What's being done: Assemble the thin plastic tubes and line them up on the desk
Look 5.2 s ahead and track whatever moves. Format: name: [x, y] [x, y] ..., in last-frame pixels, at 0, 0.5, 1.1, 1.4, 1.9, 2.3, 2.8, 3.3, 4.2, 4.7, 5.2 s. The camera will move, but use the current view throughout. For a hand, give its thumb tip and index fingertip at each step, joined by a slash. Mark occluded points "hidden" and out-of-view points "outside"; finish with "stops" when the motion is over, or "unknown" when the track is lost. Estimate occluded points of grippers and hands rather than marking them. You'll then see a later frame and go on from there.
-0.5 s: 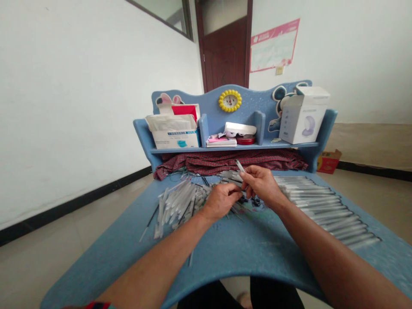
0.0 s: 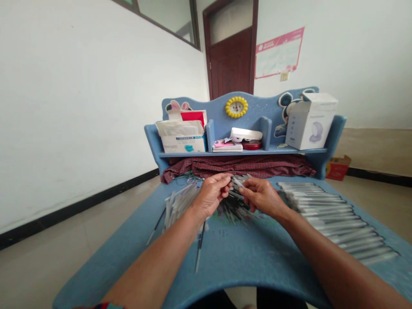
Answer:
translucent plastic pen tube: [243, 188] [241, 190] [241, 191] [249, 187] [251, 185] [250, 188] [248, 189] [249, 187] [250, 184] [249, 192] [248, 195]
left hand: [233, 179]/[233, 179] [229, 175]/[227, 180] [230, 176]/[227, 181] [232, 180]/[230, 182] [224, 181]/[224, 183] [218, 197]/[220, 199] [215, 201]/[217, 200] [227, 199]/[227, 203] [242, 203]/[241, 203] [245, 211]/[248, 213] [250, 216]/[249, 216]
right hand: [238, 190]/[242, 195] [237, 193]/[241, 198] [237, 194]/[242, 199] [243, 184]/[245, 195] [246, 180]/[249, 193] [243, 182]/[249, 197] [242, 184]/[246, 198] [246, 178]/[249, 189] [249, 176]/[251, 182] [246, 187]/[245, 192] [248, 192]/[246, 197]

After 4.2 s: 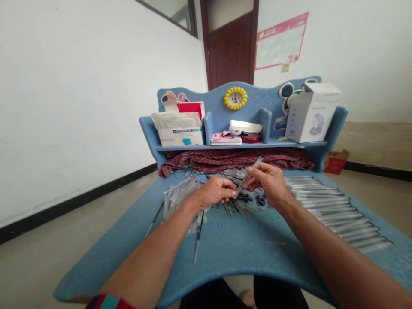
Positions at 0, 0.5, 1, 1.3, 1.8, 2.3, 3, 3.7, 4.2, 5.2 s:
translucent plastic pen tube: [248, 177] [247, 185] [246, 188] [247, 188] [246, 187] [249, 185] [249, 181] [321, 202] [330, 213] hidden
left hand: [239, 196]/[238, 196] [242, 204]/[246, 206] [248, 208]/[247, 208] [247, 209]/[246, 210] [247, 209]/[250, 208] [247, 207]/[247, 208] [242, 202]/[241, 203] [242, 193]/[245, 187] [245, 193]/[245, 189] [236, 180]/[234, 184]
right hand: [246, 169]/[249, 175] [243, 180]/[243, 185] [245, 186]/[243, 190] [245, 187]/[244, 192] [245, 190]/[244, 194] [246, 183]/[246, 186] [250, 179]/[248, 180] [332, 203]/[320, 204] [344, 214]/[327, 212] [251, 182]/[253, 181]

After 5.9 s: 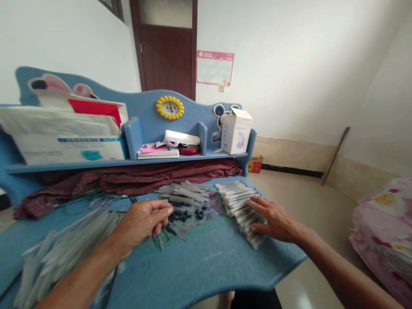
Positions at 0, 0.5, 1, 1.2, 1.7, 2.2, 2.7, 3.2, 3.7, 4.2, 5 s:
translucent plastic pen tube: hidden hidden hidden hidden hidden hidden hidden [182, 202] [173, 194] [180, 191] [177, 197]
thin pen refill: hidden hidden hidden hidden hidden hidden hidden [158, 251] [150, 226] [142, 196] [142, 197]
left hand: [175, 210]/[173, 214] [178, 212]/[175, 215] [181, 210]/[174, 217] [179, 209]/[172, 217] [161, 209]/[162, 209] [155, 214]/[158, 213] [152, 228]/[157, 226] [147, 251]/[165, 247] [155, 248]/[161, 254] [144, 196]/[142, 195] [144, 198]/[140, 196]
right hand: [254, 227]/[247, 203] [250, 227]/[249, 207] [250, 227]/[249, 203] [255, 216]/[253, 198] [184, 241]/[185, 239] [182, 210]/[182, 212] [180, 216]/[180, 216] [185, 208]/[184, 210] [180, 196]/[175, 195] [178, 197]/[171, 193] [177, 199]/[171, 199]

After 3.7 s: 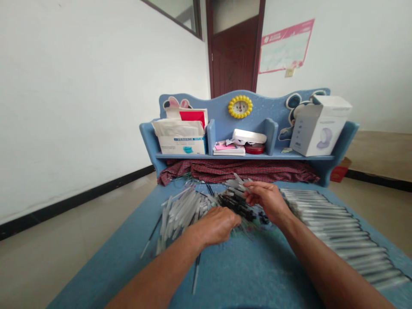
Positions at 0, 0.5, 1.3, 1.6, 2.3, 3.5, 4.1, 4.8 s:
translucent plastic pen tube: [243, 185] [248, 183] [244, 188] [244, 189] [240, 196] stops
thin pen refill: [227, 208] [223, 183] [225, 185] [227, 186] [234, 194] hidden hidden hidden
left hand: [228, 226]/[232, 233] [225, 184]/[223, 182] [227, 187]/[223, 183] [229, 188]/[225, 185] [238, 198]/[238, 193] [234, 191]/[234, 190] stops
right hand: [249, 189]/[244, 186] [246, 189]/[240, 184] [245, 191]/[240, 189] [246, 191]/[240, 191] [241, 195]/[240, 199] [240, 194]/[240, 200] stops

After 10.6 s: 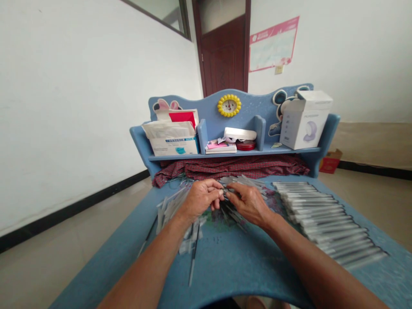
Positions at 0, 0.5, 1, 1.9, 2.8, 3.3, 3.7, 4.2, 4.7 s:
translucent plastic pen tube: [227, 191] [228, 193] [227, 195] [227, 198] [228, 197] [230, 203] [237, 201] [239, 196] [237, 191]
left hand: [225, 193]/[224, 191] [224, 193]/[224, 191] [224, 193]/[223, 192] [223, 193]/[223, 191] [224, 193]/[223, 190] [224, 194]/[224, 192] [218, 190]/[219, 195] [215, 205]/[214, 209] [214, 208]/[212, 210]
right hand: [229, 194]/[227, 195] [229, 197]/[228, 190] [229, 197]/[229, 199] [226, 197]/[229, 209] [224, 203]/[230, 203] [225, 202]/[231, 211] [230, 197]/[239, 205] [233, 187]/[240, 197] [235, 183]/[239, 189]

